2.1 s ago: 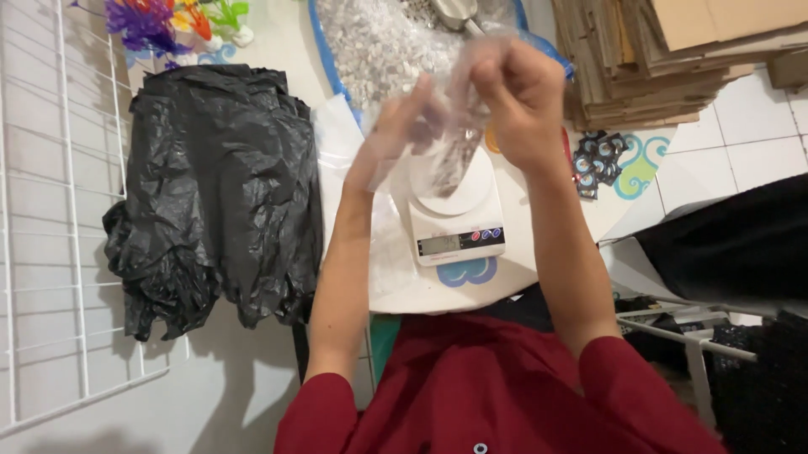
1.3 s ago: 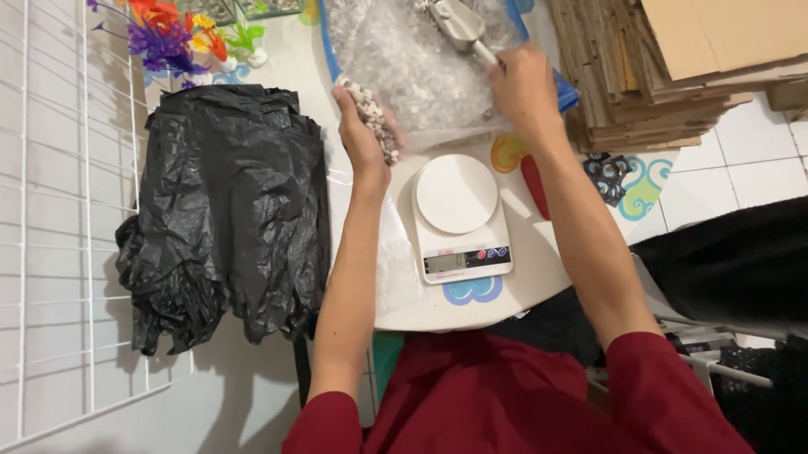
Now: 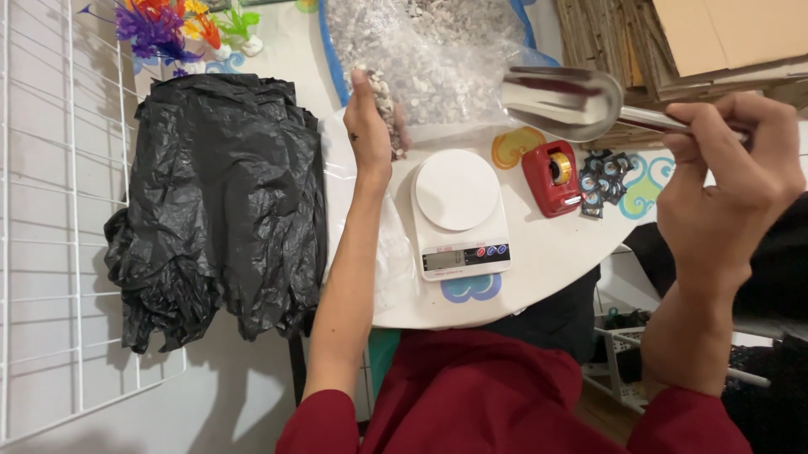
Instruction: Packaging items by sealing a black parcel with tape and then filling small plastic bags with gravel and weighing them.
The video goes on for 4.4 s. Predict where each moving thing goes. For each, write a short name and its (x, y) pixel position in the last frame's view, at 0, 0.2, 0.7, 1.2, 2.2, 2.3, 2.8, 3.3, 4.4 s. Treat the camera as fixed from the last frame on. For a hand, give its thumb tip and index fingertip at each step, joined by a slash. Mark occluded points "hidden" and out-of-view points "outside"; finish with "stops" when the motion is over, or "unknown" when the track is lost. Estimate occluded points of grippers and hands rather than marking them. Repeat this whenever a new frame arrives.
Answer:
small clear plastic bag of gravel: (390, 108) (393, 101) (400, 102) (419, 117) (406, 115) (406, 115) (408, 117) stops
metal scoop: (581, 105) (609, 66) (574, 219) (535, 192) (605, 168) (615, 149) (594, 120) (593, 96) (455, 111)
left hand: (355, 75)/(392, 107) (403, 75)/(405, 99) (404, 75)/(413, 98) (395, 75)/(436, 122) (377, 76)/(416, 104) (377, 76)/(416, 104) (376, 79)/(416, 108) (379, 78)/(421, 107) (383, 80)/(399, 71)
right hand: (688, 106)/(679, 102) (708, 82)/(714, 75) (576, 92)/(574, 72) (465, 124)/(506, 125) (765, 50)/(781, 16) outside/(807, 46) (797, 31)/(780, 36) (788, 20)/(783, 17) (540, 90)/(550, 97)

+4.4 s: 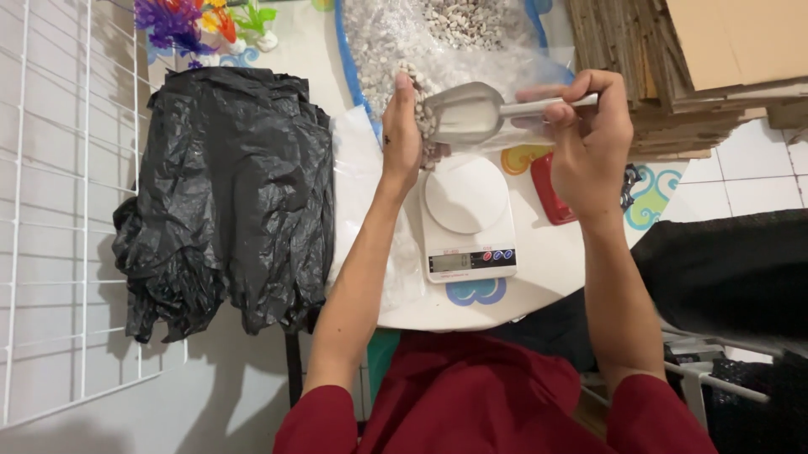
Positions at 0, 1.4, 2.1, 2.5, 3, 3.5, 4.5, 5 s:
small clear plastic bag of gravel: (425, 117) (429, 115) (413, 113) (376, 109) (390, 111) (439, 152) (475, 180) (475, 182)
metal scoop: (472, 113) (507, 91) (545, 57) (556, 18) (494, 28) (517, 72) stops
left hand: (399, 80)/(414, 72) (398, 77)/(437, 77) (380, 76)/(417, 94) (332, 97)/(369, 95) (361, 81)/(394, 87) (439, 93)/(490, 141) (468, 155)/(481, 126) (402, 90)/(437, 92)
right hand: (558, 96)/(568, 103) (613, 75)/(615, 79) (649, 57)/(633, 68) (643, 31)/(638, 32) (509, 63)/(523, 57) (473, 108)/(481, 70) (583, 157)/(549, 124) (574, 160)/(546, 122)

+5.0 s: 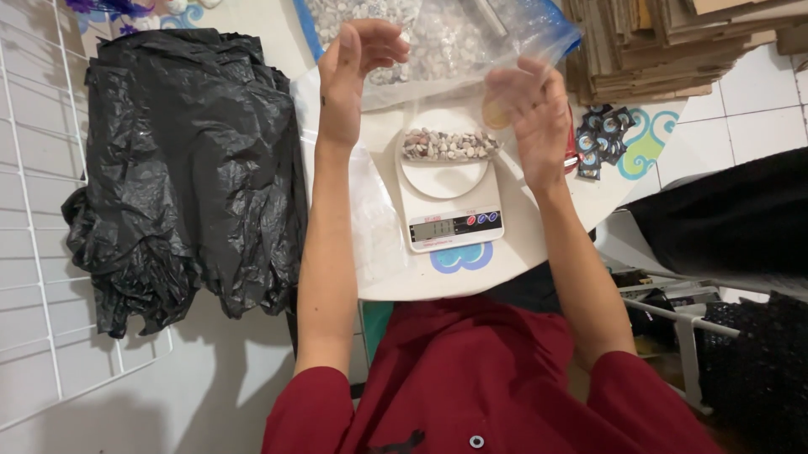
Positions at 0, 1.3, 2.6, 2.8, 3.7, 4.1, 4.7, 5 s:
small clear plastic bag of gravel: (449, 139) (398, 82) (346, 60) (345, 58) (350, 44) (349, 55) (338, 38) (332, 35)
metal scoop: (486, 10) hidden outside outside (582, 10) outside outside outside
left hand: (350, 35)/(396, 35) (378, 44)/(433, 58) (302, 33)/(332, 14) (303, 31)/(339, 22) (369, 24)/(360, 31) (322, 10)/(337, 65) (354, 24)/(322, 40) (356, 20)/(346, 41)
right hand: (556, 105)/(524, 63) outside outside outside (660, 49)/(653, 29) (573, 13)/outside outside outside

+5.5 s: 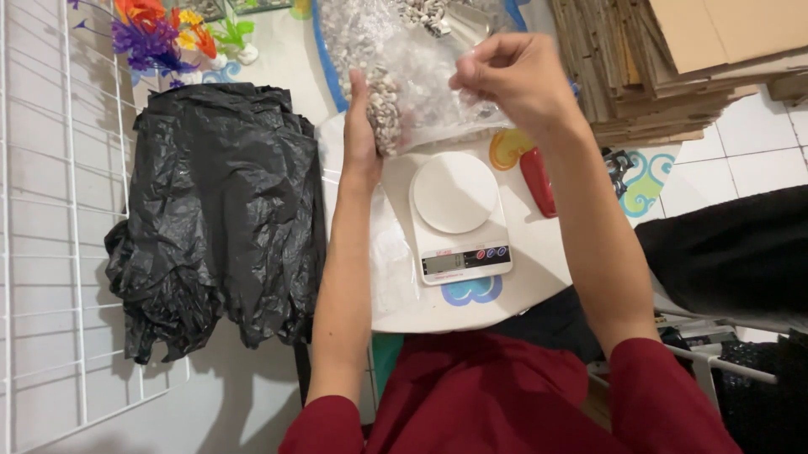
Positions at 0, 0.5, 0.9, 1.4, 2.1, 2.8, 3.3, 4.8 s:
small clear plastic bag of gravel: (389, 107) (389, 108) (386, 104) (378, 107) (374, 103) (377, 108) (371, 111) (459, 190)
metal scoop: (468, 25) (468, 25) (468, 25) (468, 25) (483, 20) (489, 27) (547, 10) hidden
left hand: (359, 72)/(399, 87) (359, 75)/(396, 89) (347, 84)/(350, 74) (338, 89)/(375, 71) (334, 91)/(333, 87) (330, 90)/(338, 89) (324, 92)/(333, 91) (435, 171)/(443, 131)
right hand: (455, 64)/(459, 70) (465, 86)/(485, 54) (468, 39)/(459, 75) (505, 9)/(513, 20) (537, 51)/(535, 60) (584, 36)/(570, 19) (565, 26)/(572, 23) (501, 187)/(516, 168)

